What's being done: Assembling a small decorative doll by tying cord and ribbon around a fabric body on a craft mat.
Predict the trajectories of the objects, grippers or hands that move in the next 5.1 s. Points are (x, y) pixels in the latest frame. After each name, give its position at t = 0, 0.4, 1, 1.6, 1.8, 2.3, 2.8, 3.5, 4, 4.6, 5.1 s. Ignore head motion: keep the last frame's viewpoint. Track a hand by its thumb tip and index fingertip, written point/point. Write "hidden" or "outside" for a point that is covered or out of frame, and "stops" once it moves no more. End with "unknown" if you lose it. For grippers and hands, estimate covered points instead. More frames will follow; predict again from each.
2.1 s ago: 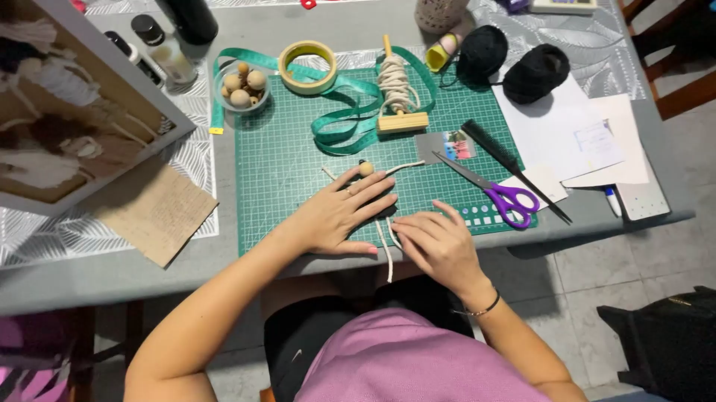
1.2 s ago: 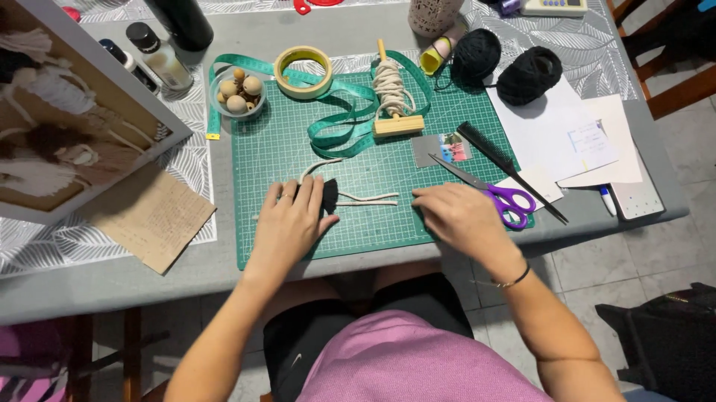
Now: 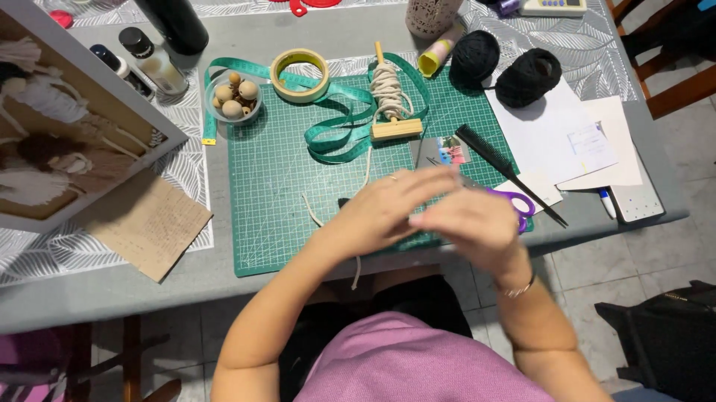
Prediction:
strand of black yarn: (418, 156) (429, 197) (425, 147) (423, 91) (407, 104) (391, 99) (386, 114) (332, 111) (332, 131) (339, 107) (327, 115)
green measuring tape: (339, 123) (339, 123) (339, 123) (339, 123) (339, 123) (339, 123) (339, 123) (341, 136) (333, 137) (340, 137) (339, 139)
left hand: (437, 223)/(456, 186) (407, 190)/(397, 185) (338, 134)/(339, 123) (319, 110)/(322, 109) (322, 113)/(325, 111) (306, 102)/(309, 101) (331, 120)/(313, 104) (342, 138)/(343, 130) (336, 113)/(342, 118) (327, 111)/(330, 106) (340, 123)/(343, 104)
right hand: (431, 223)/(416, 220) (531, 249)/(520, 248) (583, 117)/(564, 120) (438, 103)/(431, 94) (423, 113)/(418, 106) (409, 112)/(406, 108) (402, 119)/(399, 117) (337, 107)/(339, 104) (352, 137)/(346, 138) (367, 106)/(366, 100) (341, 120)/(341, 116)

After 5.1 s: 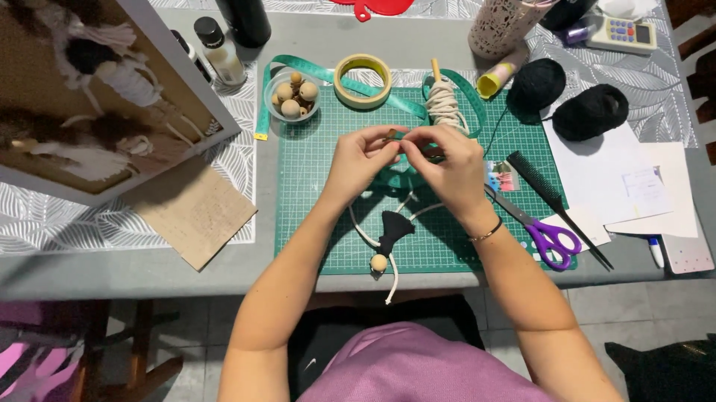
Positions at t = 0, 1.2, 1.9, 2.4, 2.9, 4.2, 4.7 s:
strand of black yarn: (399, 140) (398, 127) (400, 139) (402, 130) (383, 115) (373, 119) (429, 156)
green measuring tape: (397, 159) (398, 137) (397, 153) (400, 144) (395, 125) (386, 128) (354, 141)
left hand: (400, 143)/(404, 124) (357, 108)/(362, 106) (397, 130)/(400, 125) (377, 119)/(383, 117) (312, 93)/(319, 92) (273, 97)/(276, 98) (430, 161)/(423, 157)
right hand: (404, 141)/(405, 137) (437, 154)/(438, 143) (402, 150)/(407, 146) (432, 134)/(421, 148) (462, 128)/(453, 131) (468, 134)/(467, 131) (427, 157)/(426, 156)

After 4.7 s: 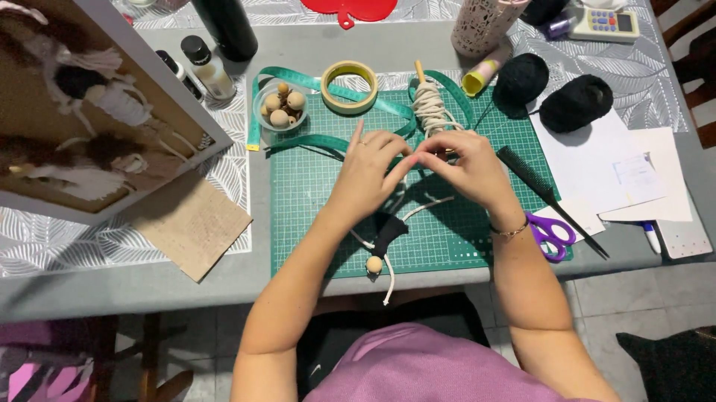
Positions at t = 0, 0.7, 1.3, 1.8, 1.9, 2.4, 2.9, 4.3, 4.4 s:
strand of black yarn: (416, 155) (394, 148) (385, 130) (374, 129) (373, 130) (368, 130) (415, 132) (336, 151) (337, 152)
green measuring tape: (341, 145) (388, 162) (389, 145) (386, 141) (386, 142) (381, 139) (414, 138) (393, 168) (393, 168)
left hand: (417, 160)/(411, 157) (364, 146)/(356, 153) (334, 134)/(323, 140) (304, 128)/(297, 136) (304, 129)/(297, 137) (292, 129)/(285, 137) (404, 128)/(402, 109) (427, 131)/(426, 130) (428, 130)/(425, 133)
right hand: (414, 156)/(414, 156) (423, 157)/(420, 159) (442, 128)/(441, 125) (447, 129)/(445, 128) (448, 133)/(445, 131) (450, 135)/(446, 129) (437, 138)/(437, 132) (558, 259)/(552, 220) (561, 255)/(553, 218)

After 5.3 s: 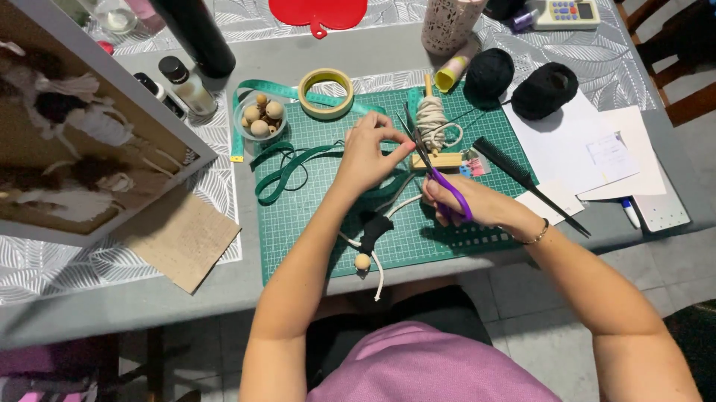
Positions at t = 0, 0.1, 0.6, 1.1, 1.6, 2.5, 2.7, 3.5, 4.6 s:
strand of black yarn: (313, 159) (313, 159) (318, 157) (380, 149) (358, 181) (429, 186) (430, 183) (448, 178) (432, 204)
purple-handled scissors: (433, 172) (432, 172) (520, 194) (520, 212) stops
left hand: (411, 145)/(407, 146) (410, 145)/(406, 147) (404, 132)/(404, 136) (359, 116)/(368, 123) (245, 153)/(250, 152) (423, 185)/(422, 187) (428, 187)/(427, 188) (406, 187)/(404, 203) (422, 198)/(422, 197)
right hand: (423, 181)/(433, 204) (422, 184)/(436, 204) (529, 229)/(529, 193) (398, 173)/(388, 182) (449, 187)/(442, 182) (435, 187)/(435, 182) (434, 187)/(433, 183) (487, 175)/(491, 174) (438, 213)/(438, 205)

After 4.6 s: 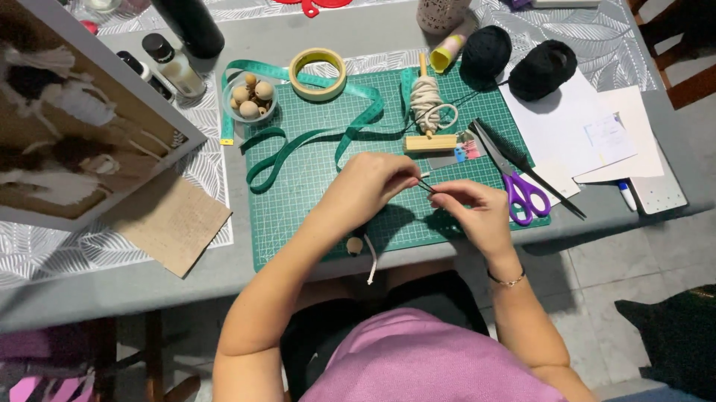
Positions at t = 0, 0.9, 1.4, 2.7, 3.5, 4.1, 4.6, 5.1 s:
black yarn doll with wooden bead head and white cord limbs: (359, 231) (359, 231) (359, 231) (359, 231) (362, 213) (365, 212) (365, 216) (372, 201)
strand of black yarn: (426, 186) (444, 184) (438, 166) (422, 166) (416, 175) (411, 180) (408, 182) (406, 177)
green measuring tape: (343, 133) (341, 110) stops
left hand: (416, 180)/(416, 180) (379, 142)/(380, 143) (420, 174)/(414, 172) (415, 170)/(423, 136) (418, 166)/(420, 159) (423, 163)/(429, 162) (425, 162)/(426, 159) (403, 183)/(400, 173)
right hand: (433, 197)/(432, 188) (453, 180)/(450, 175) (450, 165)/(453, 159) (431, 168)/(427, 164) (414, 181)/(411, 177) (409, 185)/(408, 181) (404, 184)/(403, 180) (406, 174)/(405, 173)

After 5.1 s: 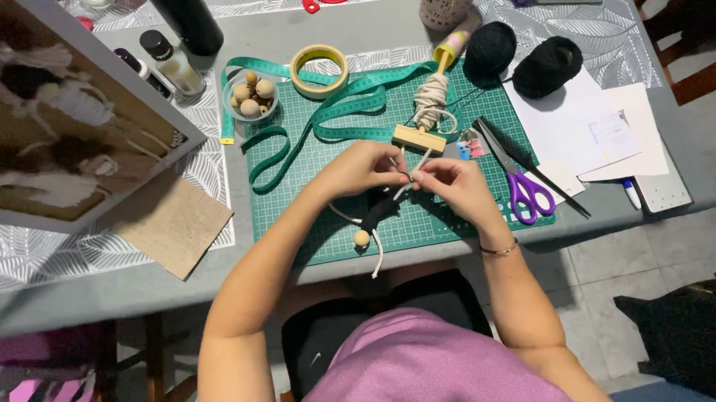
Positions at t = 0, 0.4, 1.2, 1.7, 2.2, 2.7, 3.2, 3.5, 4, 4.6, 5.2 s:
black yarn doll with wooden bead head and white cord limbs: (379, 208) (380, 204) (371, 206) (371, 204) (368, 201) stops
strand of black yarn: (409, 179) (400, 172) (387, 166) (387, 172) (386, 169) (394, 170) (402, 171) (390, 173) (397, 163) (441, 158) (399, 179)
left hand: (407, 184)/(404, 175) (393, 188)/(388, 181) (378, 162)/(375, 159) (392, 188)/(392, 164) (386, 175)/(385, 162) stops
right hand: (410, 176)/(409, 174) (400, 166)/(399, 164) (387, 164)/(386, 160) (388, 159)/(387, 158) (384, 163)/(384, 158) (405, 143)/(385, 148) (421, 169)/(414, 160) (389, 170)/(387, 172) (403, 146)/(401, 158) (512, 148)/(508, 162) (394, 181)/(385, 168)

